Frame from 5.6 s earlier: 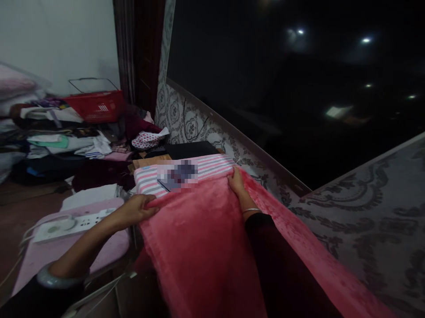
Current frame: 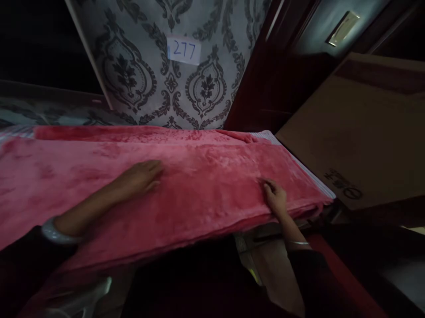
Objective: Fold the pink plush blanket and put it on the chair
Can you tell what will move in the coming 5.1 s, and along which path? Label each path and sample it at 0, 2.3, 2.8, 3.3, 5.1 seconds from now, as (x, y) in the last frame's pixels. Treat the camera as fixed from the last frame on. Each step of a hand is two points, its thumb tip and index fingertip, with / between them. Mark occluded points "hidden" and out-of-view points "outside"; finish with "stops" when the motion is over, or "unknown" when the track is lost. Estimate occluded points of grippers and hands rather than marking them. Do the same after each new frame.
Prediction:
pink plush blanket: (166, 194) (186, 192) (180, 188) (191, 186) (208, 178)
left hand: (157, 182)/(162, 171) (219, 223)/(229, 218) (223, 224)/(233, 215) (224, 199)/(224, 184) (195, 145)/(190, 143)

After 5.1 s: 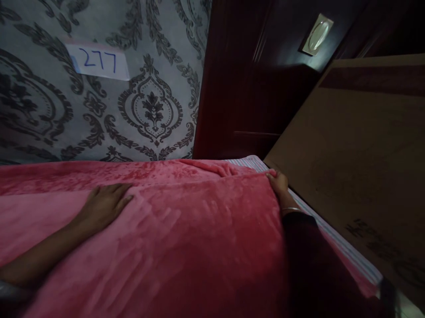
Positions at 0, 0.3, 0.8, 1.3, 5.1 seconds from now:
pink plush blanket: (153, 247) (155, 247) (161, 240) (160, 244) outside
left hand: (131, 192)/(132, 187) (132, 190)/(129, 189) (133, 179)/(129, 180) (137, 180)/(134, 181) unknown
right hand: (267, 173)/(269, 174) (267, 174)/(265, 177) (267, 172)/(268, 171) (272, 178)/(273, 182) outside

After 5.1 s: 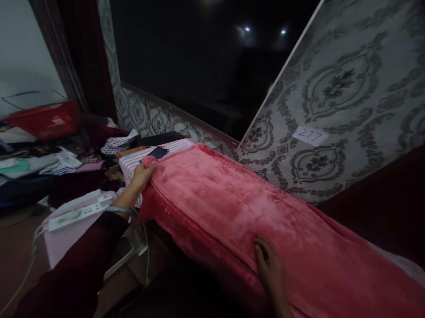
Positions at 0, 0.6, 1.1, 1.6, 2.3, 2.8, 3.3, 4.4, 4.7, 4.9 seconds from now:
pink plush blanket: (262, 221) (290, 246) (294, 245) (308, 252) (306, 250) (306, 253) (304, 254) (309, 251) (312, 249) (314, 250)
left hand: (159, 161)/(156, 159) (237, 238)/(243, 240) (235, 234)/(239, 239) (243, 251)/(254, 252) (251, 258)/(263, 256) (258, 268)/(270, 261) (221, 217)/(224, 205) (218, 226)/(222, 212) (217, 214)/(218, 210) (215, 210)/(215, 210)
right hand: (257, 244)/(252, 241) (259, 240)/(255, 233) (259, 197)/(260, 190) (267, 197)/(272, 187) (269, 198)/(274, 191) (267, 213)/(275, 201) (270, 250)/(274, 232) (286, 258)/(281, 239) (286, 252)/(275, 242) (289, 253)/(276, 244)

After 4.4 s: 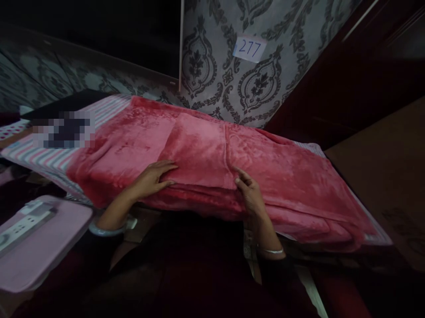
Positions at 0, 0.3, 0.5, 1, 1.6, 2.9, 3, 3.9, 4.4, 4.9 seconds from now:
left hand: (175, 181)/(178, 167) (172, 171)/(173, 167) (169, 168)/(170, 168) (177, 176)/(177, 171) (219, 177)/(221, 178) (221, 174)/(225, 174) (221, 175)/(225, 175) (188, 176)/(190, 170) (169, 173)/(175, 173) (199, 178)/(207, 175)
right hand: (234, 178)/(231, 167) (234, 175)/(226, 171) (236, 174)/(227, 173) (234, 185)/(225, 182) (234, 181)/(225, 175) unknown

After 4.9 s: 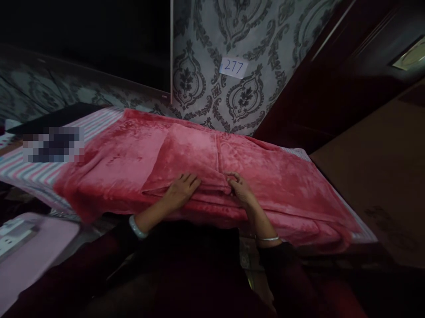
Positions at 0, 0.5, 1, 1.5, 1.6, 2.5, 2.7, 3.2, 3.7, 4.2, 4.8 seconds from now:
left hand: (192, 187)/(200, 183) (192, 196)/(201, 189) (200, 202)/(216, 193) (201, 212)/(215, 200) (199, 212)/(215, 201) (204, 205)/(217, 196) (204, 207)/(213, 202) (190, 149)/(189, 139) (183, 144)/(180, 136) (216, 153)/(217, 146) (218, 144)/(218, 139)
right hand: (227, 179)/(225, 175) (221, 188)/(221, 182) (217, 162)/(215, 152) (210, 144)/(213, 139) (211, 144)/(214, 139) (203, 159)/(208, 152) (199, 177)/(203, 166) (198, 184)/(204, 172) (197, 185)/(202, 172) (195, 185)/(202, 171) (198, 193)/(202, 175)

